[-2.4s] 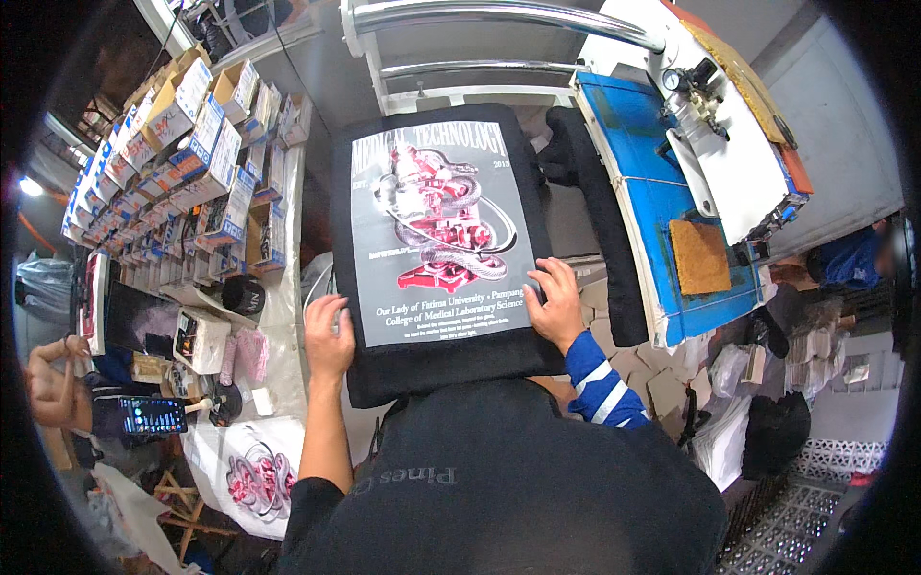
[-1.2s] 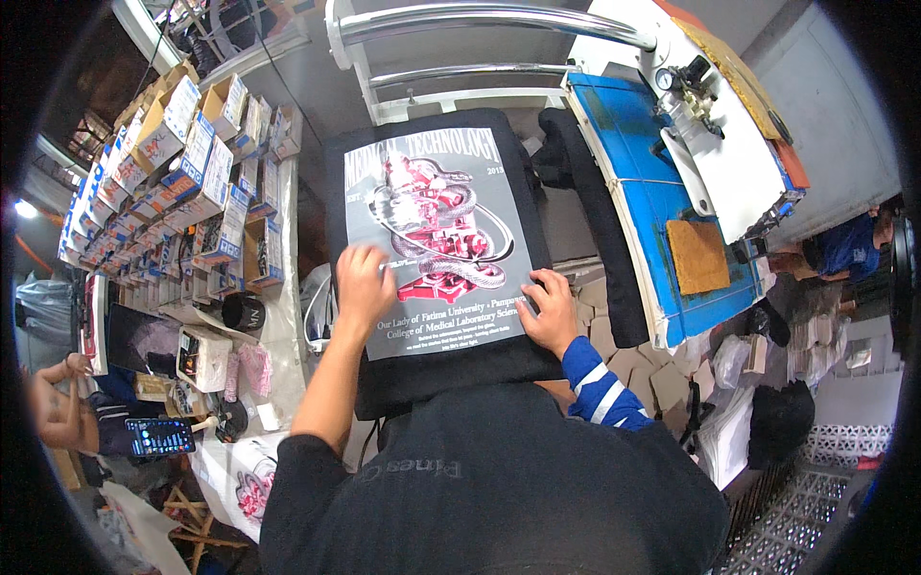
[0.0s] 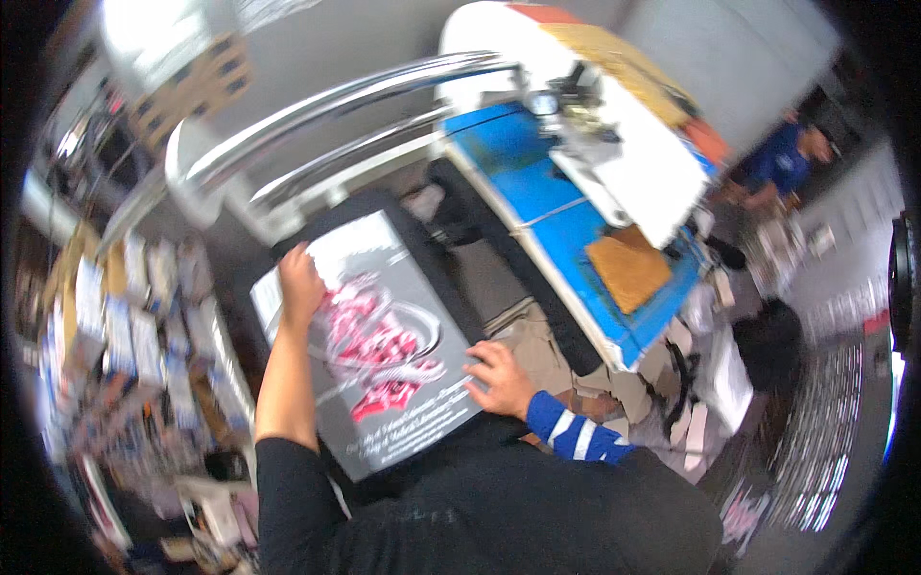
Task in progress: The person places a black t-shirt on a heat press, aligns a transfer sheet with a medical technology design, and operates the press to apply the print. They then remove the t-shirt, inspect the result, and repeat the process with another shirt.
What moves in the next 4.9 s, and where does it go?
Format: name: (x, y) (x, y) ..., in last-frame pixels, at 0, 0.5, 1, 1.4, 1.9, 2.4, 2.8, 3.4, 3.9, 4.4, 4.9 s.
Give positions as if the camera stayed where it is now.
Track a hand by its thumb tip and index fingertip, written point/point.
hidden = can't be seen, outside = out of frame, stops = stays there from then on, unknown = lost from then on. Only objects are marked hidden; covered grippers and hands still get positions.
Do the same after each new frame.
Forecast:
left hand: (311, 268)/(311, 255) (234, 372)/(249, 361) (267, 474)/(270, 466) (343, 439)/(336, 427) (358, 435)/(348, 428) (353, 429)/(344, 424) (241, 312)/(264, 314) (234, 312)/(231, 311) (230, 307)/(228, 303) (306, 418)/(299, 408) (338, 437)/(327, 428)
right hand: (468, 385)/(469, 369) (465, 384)/(467, 366) (463, 381)/(465, 364) (468, 376)/(471, 362) (472, 373)/(473, 360) (471, 357)/(477, 351) (424, 209)/(421, 218) (423, 202)/(420, 203) (429, 196)/(428, 195) (471, 313)/(468, 304) (476, 367)/(475, 353)

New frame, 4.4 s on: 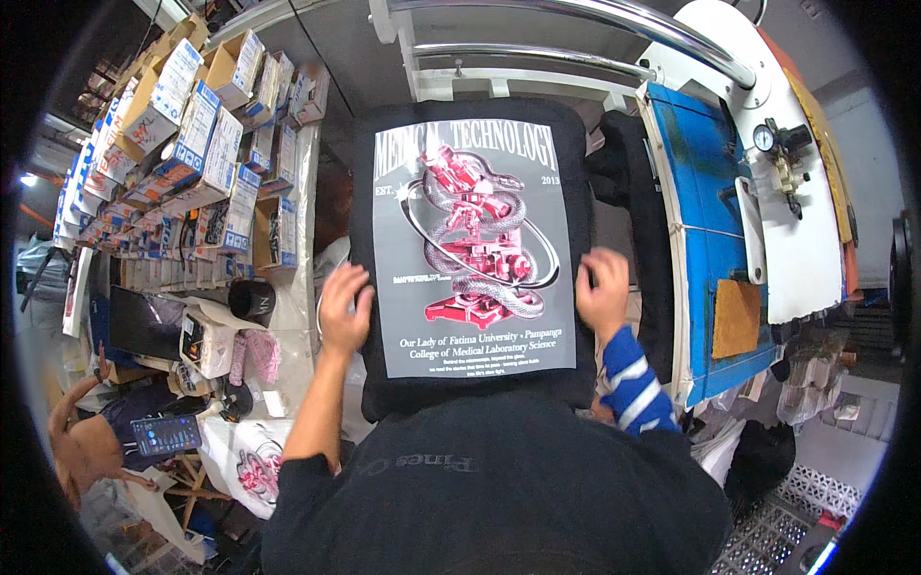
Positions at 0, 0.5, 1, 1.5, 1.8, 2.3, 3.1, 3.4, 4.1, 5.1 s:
black t-shirt: (472, 256) (472, 256) (472, 256) (475, 266) (479, 269) (480, 280) stops
blue and white heat press head: (745, 230) (745, 230) (745, 230) (745, 230) (745, 230) (745, 230) (750, 242) (732, 247) (561, 292) (454, 294)
left hand: (367, 290)/(365, 277) (390, 323)/(384, 309) (380, 306)/(376, 298) (340, 328)/(343, 317) (331, 329)/(336, 318) (359, 346)/(359, 339) (476, 364)/(480, 349) (482, 361)/(481, 341) (356, 423)/(351, 421) (587, 378)/(586, 371)
right hand: (585, 269)/(588, 260) (561, 322)/(567, 308) (569, 305)/(576, 299) (611, 301)/(602, 302) (612, 309)/(605, 303) (712, 320)/(715, 311) (764, 291)/(785, 296) (744, 296)/(766, 300) (558, 362)/(662, 337) (743, 322)/(747, 322)

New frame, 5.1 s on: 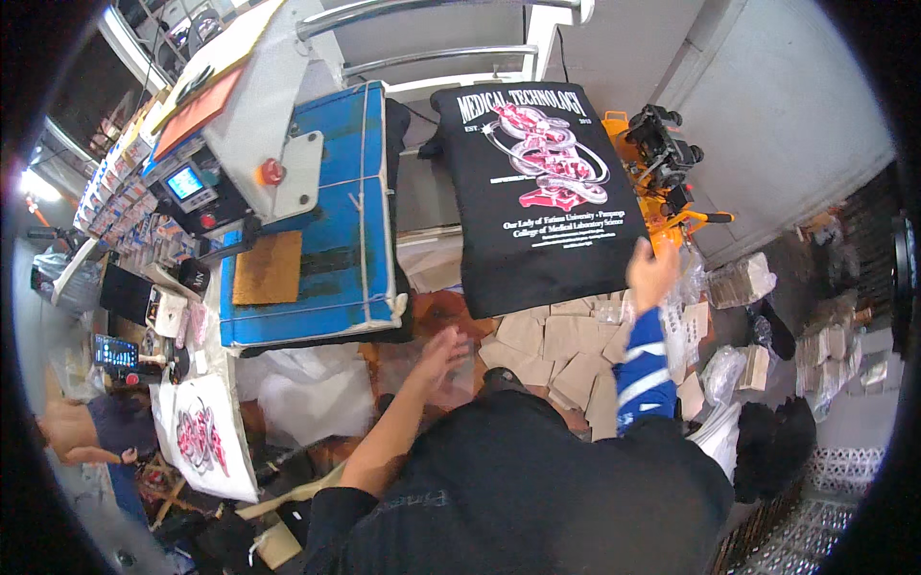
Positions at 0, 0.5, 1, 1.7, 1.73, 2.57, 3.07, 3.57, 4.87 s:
black printed t-shirt: (544, 187) (559, 179) outside outside outside outside stops
large translucent transfer film: hidden hidden outside outside outside outside outside outside (240, 529)
left hand: (450, 336)/(457, 334) (434, 297)/(441, 280) outside (702, 570)/(700, 569) (699, 553)/(695, 553) outside outside outside outside
right hand: (638, 243)/(649, 246) (693, 157)/(692, 152) unknown

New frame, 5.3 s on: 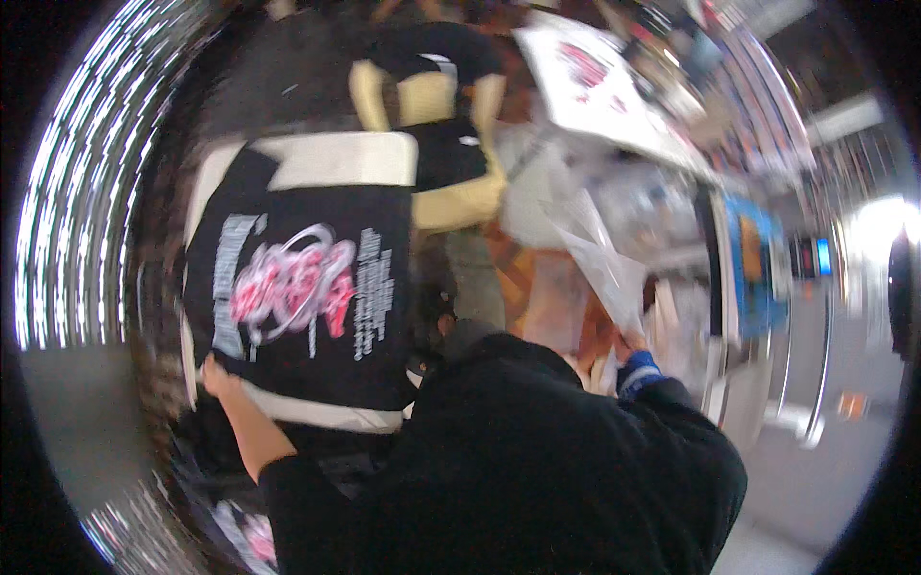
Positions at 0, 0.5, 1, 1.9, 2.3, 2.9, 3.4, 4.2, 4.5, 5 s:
blue and white heat press head: (770, 263) (770, 263) (770, 263) (770, 263) (770, 263) (770, 263) (770, 263) (770, 263) (770, 263) (786, 279)
black t-shirt with chest logo: (302, 287) (320, 286) (547, 229) (709, 424) (706, 436) (775, 431) (713, 411) (724, 420) stops
large translucent transfer film: (602, 259) (561, 229) (556, 190) (556, 190) (556, 190) hidden hidden hidden hidden hidden
small transfer film strip: hidden hidden hidden hidden (710, 454) (762, 462) (724, 423) (753, 424) (758, 433) (622, 531)
left hand: (208, 355)/(210, 355) (243, 281)/(238, 279) (567, 270)/(562, 267) (685, 397)/(704, 382) (739, 376)/(743, 370) (828, 352)/(828, 339) (766, 342)/(766, 336) (752, 393)/(757, 393) (784, 345)/(790, 345) (781, 271)/(785, 249)
right hand: (612, 326)/(616, 322) (580, 278)/(577, 283) (535, 224)/(529, 220) (725, 448)/(739, 435) (706, 513)/(710, 510) (750, 524)/(746, 522) (743, 442)/(741, 446) (749, 418)/(754, 412) (758, 440)/(762, 437) (619, 520)/(616, 520)

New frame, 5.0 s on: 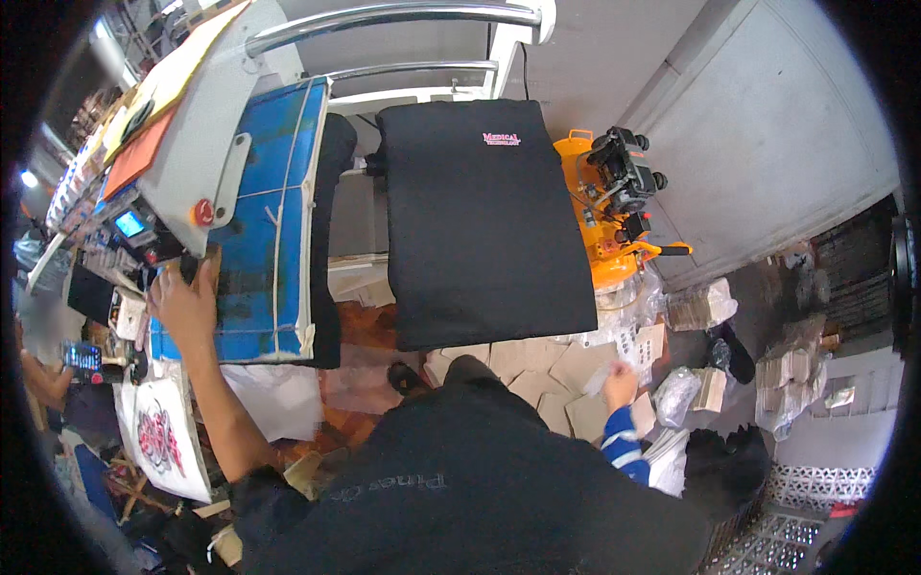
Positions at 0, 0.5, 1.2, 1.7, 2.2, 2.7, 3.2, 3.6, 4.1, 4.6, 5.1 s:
black t-shirt: (327, 237) (327, 237) (327, 237) (327, 237) (265, 235) (232, 256) (111, 382) hidden outside outside outside
large printed transfer sheet: hidden hidden (273, 220) (273, 220) (263, 216) (228, 236) (240, 445) (285, 561) outside outside outside
blue and white heat press head: (223, 201) (262, 229) (410, 141) (461, 156) (460, 161) (445, 203) stops
small transfer film strip: (625, 352) (409, 401) hidden hidden hidden hidden hidden hidden hidden hidden hidden
left hand: (199, 265)/(170, 264) (379, 367)/(353, 329) (240, 361)/(247, 363) (239, 358)/(258, 362) (187, 329)/(198, 329) (158, 318)/(164, 324) (140, 490)/(136, 476) unknown
right hand: (607, 362)/(608, 361) (434, 392)/(433, 389) (431, 143)/(495, 118) (530, 137)/(580, 139) (541, 132)/(582, 137) (322, 300)/(328, 299) (43, 269)/(37, 232) unknown

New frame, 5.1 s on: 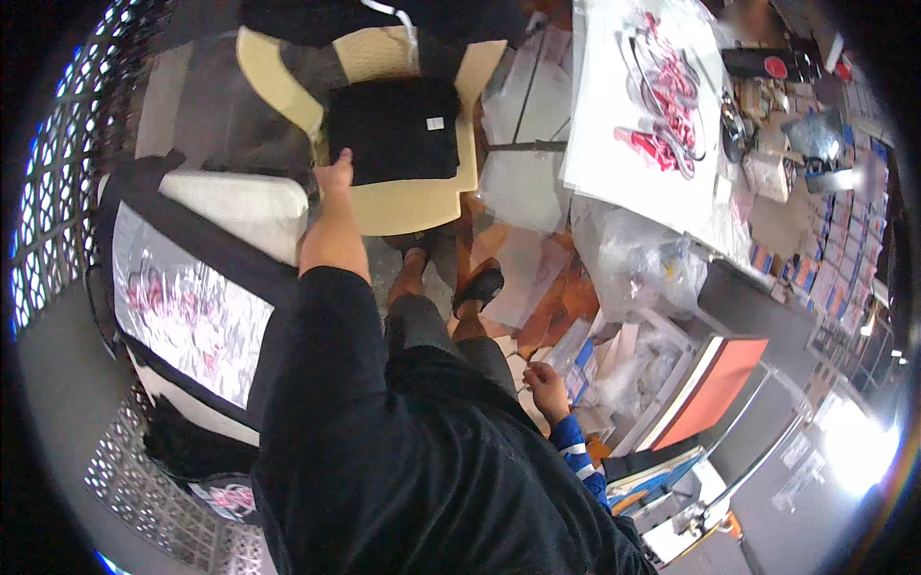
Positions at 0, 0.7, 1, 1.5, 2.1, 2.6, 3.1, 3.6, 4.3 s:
plain black t-shirt with size sticker: (393, 129) (511, 284) (585, 387) (574, 481) (536, 403) (493, 462) (550, 428) (599, 444) (595, 449)
cardboard shirt insert: hidden hidden hidden hidden (512, 419) (487, 494) hidden hidden hidden
left hand: (341, 153)/(309, 167) (494, 325)/(487, 313) (528, 338)/(543, 305) (582, 462)/(588, 471) (581, 399)/(583, 405) (510, 465)/(513, 464) (591, 392)/(597, 393) (646, 392)/(652, 397) (622, 369)/(645, 367)
right hand: (526, 372)/(527, 366) (553, 297)/(541, 289) (608, 385)/(621, 376) (607, 480)/(614, 469) (473, 427)/(468, 420) (478, 442)/(493, 446) (522, 462)/(527, 460) (559, 464)/(569, 466) (587, 477)/(593, 475)

